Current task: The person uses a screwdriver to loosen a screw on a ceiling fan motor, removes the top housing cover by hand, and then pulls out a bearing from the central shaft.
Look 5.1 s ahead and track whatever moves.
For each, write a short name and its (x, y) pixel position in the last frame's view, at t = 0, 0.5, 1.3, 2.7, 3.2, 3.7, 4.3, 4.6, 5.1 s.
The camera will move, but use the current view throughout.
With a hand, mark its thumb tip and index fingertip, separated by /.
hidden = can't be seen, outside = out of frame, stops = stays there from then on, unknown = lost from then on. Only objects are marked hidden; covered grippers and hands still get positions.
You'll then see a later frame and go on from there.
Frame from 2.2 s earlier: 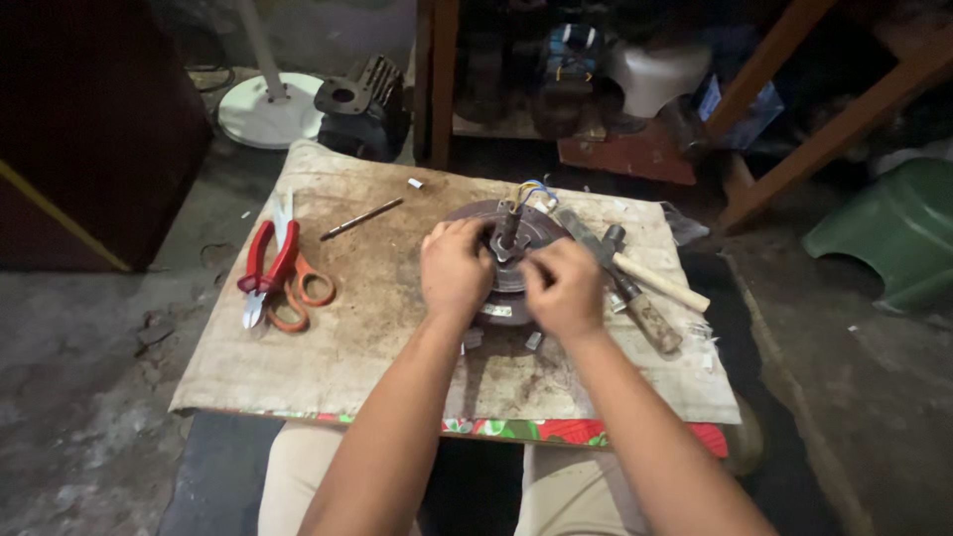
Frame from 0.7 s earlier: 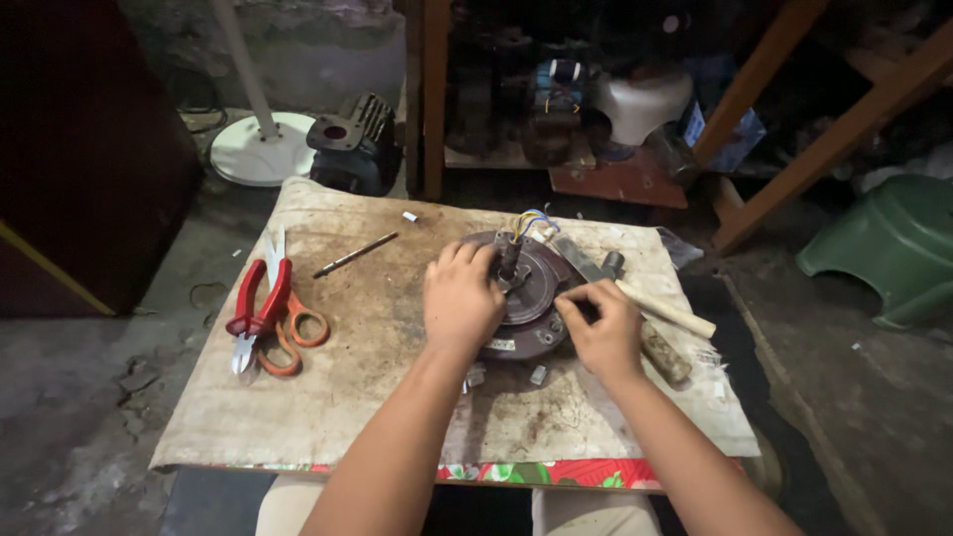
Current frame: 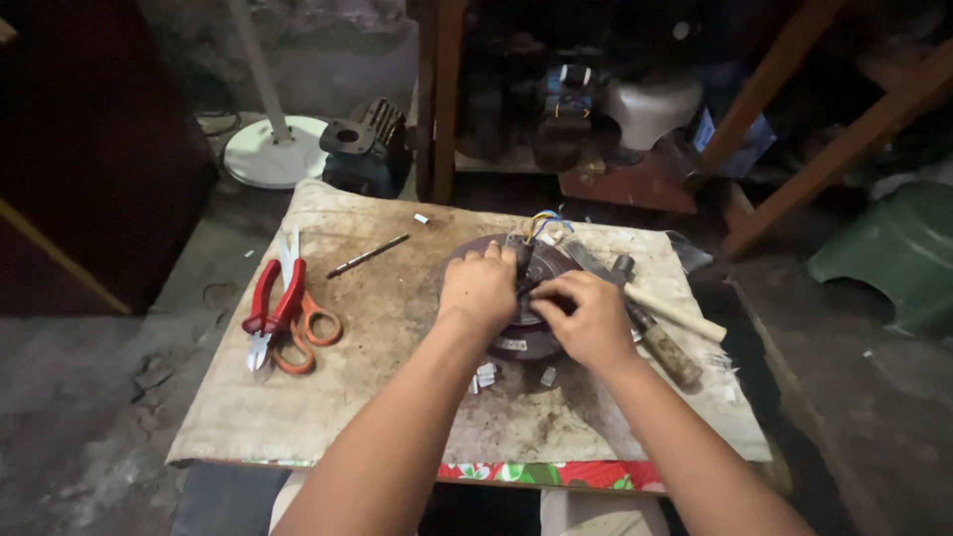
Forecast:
dark gray sandpaper piece: (554, 302) (575, 281) (582, 275) (594, 282) (583, 283) (569, 274) (556, 306) (582, 271) (585, 288)
right hand: (540, 306)/(543, 296) (555, 281)/(560, 274) (560, 269)/(564, 264) (575, 277)/(580, 274) (565, 285)/(568, 276) (550, 271)/(556, 264) (548, 296)/(549, 290) (570, 266)/(573, 264) (569, 295)/(580, 280)

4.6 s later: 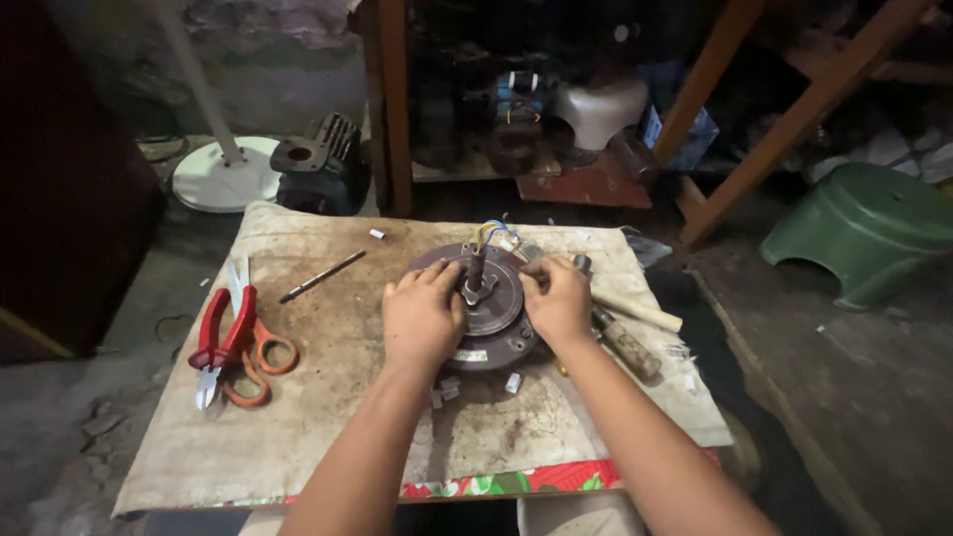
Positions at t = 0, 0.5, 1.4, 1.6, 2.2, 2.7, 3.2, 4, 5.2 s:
dark gray sandpaper piece: (538, 278) (541, 295) (522, 278) (518, 266) (504, 259) (514, 277) (525, 295) (570, 274) (570, 274)
yellow-handled screwdriver: (557, 356) (557, 356) (557, 356) (557, 356) (557, 356) (557, 356) (557, 356) (562, 324) (529, 319)
right hand: (524, 275)/(527, 272) (525, 304)/(535, 288) (512, 277)/(515, 272) (506, 267)/(509, 262) (494, 266)/(499, 264) (484, 262)/(481, 256) (508, 297)/(507, 291) (566, 337)/(571, 299) (543, 346)/(547, 320)

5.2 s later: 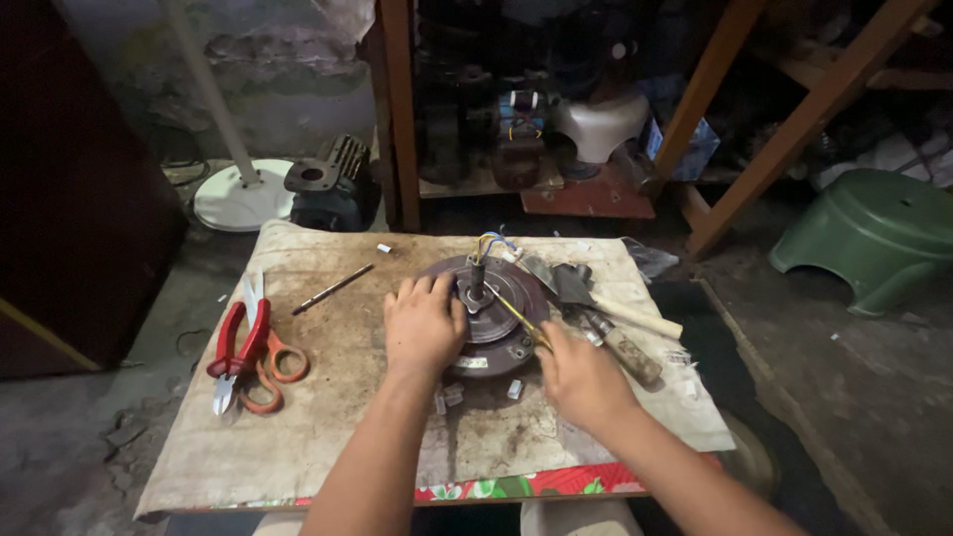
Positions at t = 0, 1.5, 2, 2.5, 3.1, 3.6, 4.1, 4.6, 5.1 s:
yellow-handled screwdriver: (527, 326) (596, 320) (602, 309) (611, 307) (549, 313) (550, 328) (594, 274) (554, 314) (628, 243)
left hand: (456, 301)/(448, 274) (454, 301)/(448, 276) (453, 303)/(445, 279) (454, 299)/(447, 277) (447, 301)/(424, 269) (454, 304)/(433, 256) (455, 301)/(453, 266) (454, 298)/(434, 249) (455, 306)/(431, 241)
right hand: (541, 353)/(545, 327) (583, 339)/(592, 311) (593, 316)/(597, 302) (593, 313)/(598, 310) (559, 339)/(565, 313) (581, 369)/(578, 342) (585, 318)/(594, 308) (581, 341)/(577, 319) (600, 275)/(605, 263)

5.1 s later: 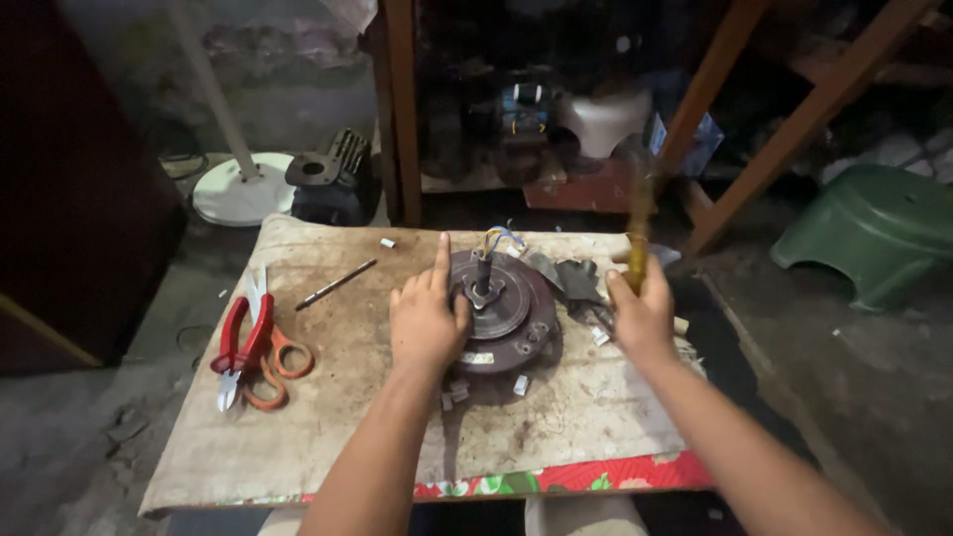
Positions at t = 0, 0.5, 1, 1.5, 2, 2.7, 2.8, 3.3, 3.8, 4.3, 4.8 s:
dark gray sandpaper piece: (576, 278) (576, 278) (576, 278) (576, 278) (562, 263) (528, 287) (528, 285) (508, 270) (506, 270) (512, 276) (514, 278)
yellow-handled screwdriver: (639, 238) (605, 235) (559, 292) (623, 275) stops
left hand: (461, 301)/(438, 236) (460, 295)/(439, 257) (464, 298)/(450, 247) (463, 293)/(457, 274) (463, 297)/(456, 275) (461, 295)/(455, 273) (463, 293)/(457, 273) (460, 296)/(453, 273) (461, 296)/(455, 276) stops
right hand: (608, 270)/(612, 258) (603, 274)/(608, 261) (584, 322)/(582, 293) (643, 295)/(651, 275) (558, 274)/(563, 256) (514, 303)/(515, 270) (514, 296)/(519, 273) (510, 302)/(491, 289) (526, 311)/(492, 287) (521, 318)/(495, 296) (524, 323)/(492, 292)

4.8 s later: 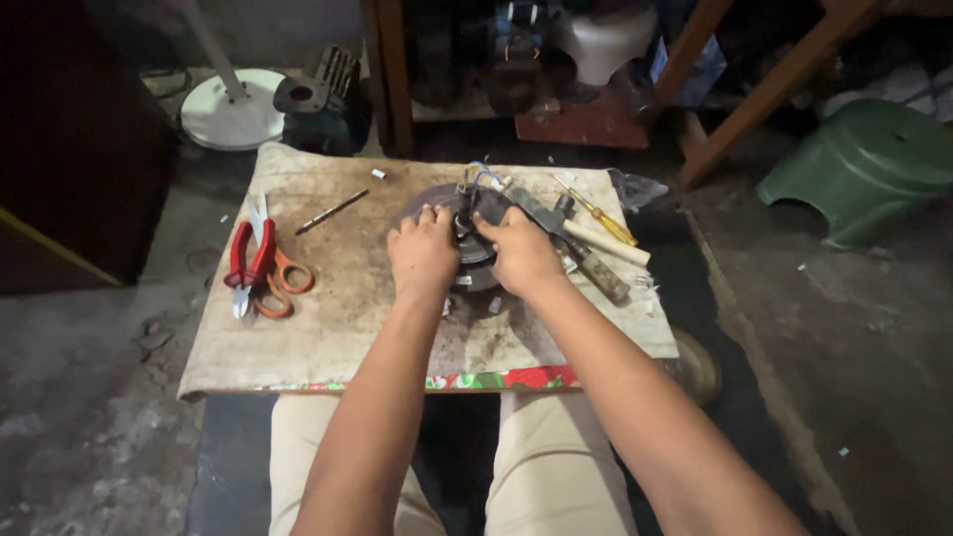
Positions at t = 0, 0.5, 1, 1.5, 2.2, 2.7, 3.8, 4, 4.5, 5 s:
dark gray sandpaper piece: (490, 207) (486, 206) (492, 210) (495, 205) (484, 203) (482, 197) (513, 203) (512, 224) stops
left hand: (445, 230)/(438, 209) (455, 223)/(444, 214) (441, 206)/(436, 193) (444, 203)/(444, 187) (447, 208)/(456, 200) (446, 203)/(455, 193) (448, 206)/(455, 193) (448, 207)/(455, 194) (449, 205)/(457, 194) (494, 231)/(460, 184)
right hand: (498, 248)/(470, 220) (486, 225)/(478, 208) (482, 212)/(487, 211) (480, 210)/(491, 209) (478, 199)/(488, 203) (479, 198)/(485, 200) (495, 207)/(505, 208) (492, 225)/(501, 229) (489, 226)/(500, 228) (492, 228)/(492, 212)

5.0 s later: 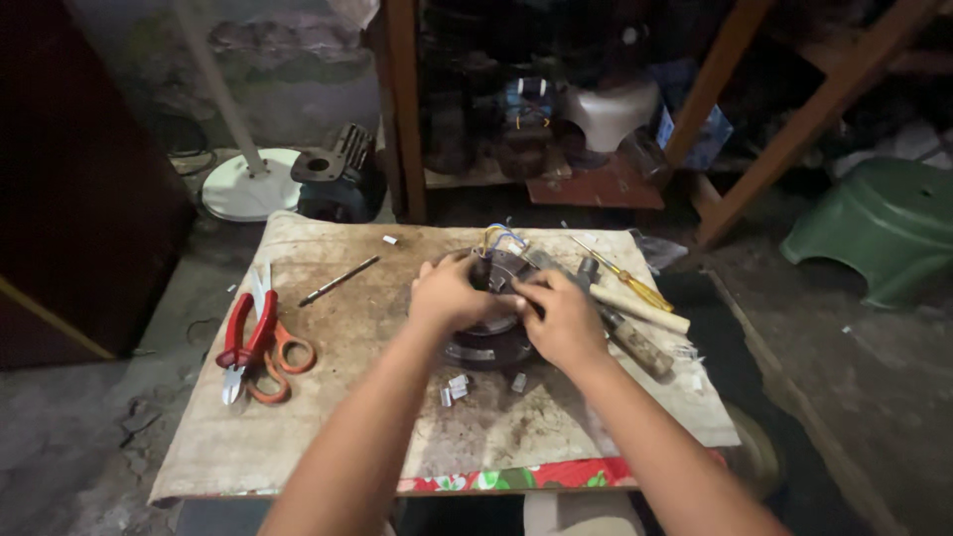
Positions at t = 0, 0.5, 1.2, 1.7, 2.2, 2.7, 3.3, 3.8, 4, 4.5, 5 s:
round dark ceiling fan motor: (488, 310) (482, 304) (500, 274) (475, 270) (429, 274) (415, 278) stops
dark gray sandpaper piece: (530, 292) (559, 278) (507, 205) (445, 187) (656, 240) hidden hidden hidden hidden hidden hidden
bowl-shaped metal fan housing cover: hidden hidden hidden hidden hidden hidden (664, 269) (502, 283) (512, 285) (521, 308) (519, 320)
left hand: (519, 304)/(479, 254) (492, 270)/(470, 251) (477, 223)/(455, 256) (453, 243)/(436, 253) (388, 214)/(381, 194) (369, 238)/(362, 210) (392, 212)/(358, 213) (428, 247)/(404, 211) (468, 236)/(441, 236) (463, 265)/(454, 256) (468, 264)/(453, 260)
right hand: (516, 300)/(516, 284) (576, 277)/(561, 265) (548, 202)/(537, 203) (486, 176)/(479, 180) (696, 209)/(646, 229) (709, 452)/(752, 452) (663, 368)/(665, 361) (537, 372)/(524, 350) (528, 381)/(524, 351) (542, 293)/(542, 277) (548, 344)/(540, 331)

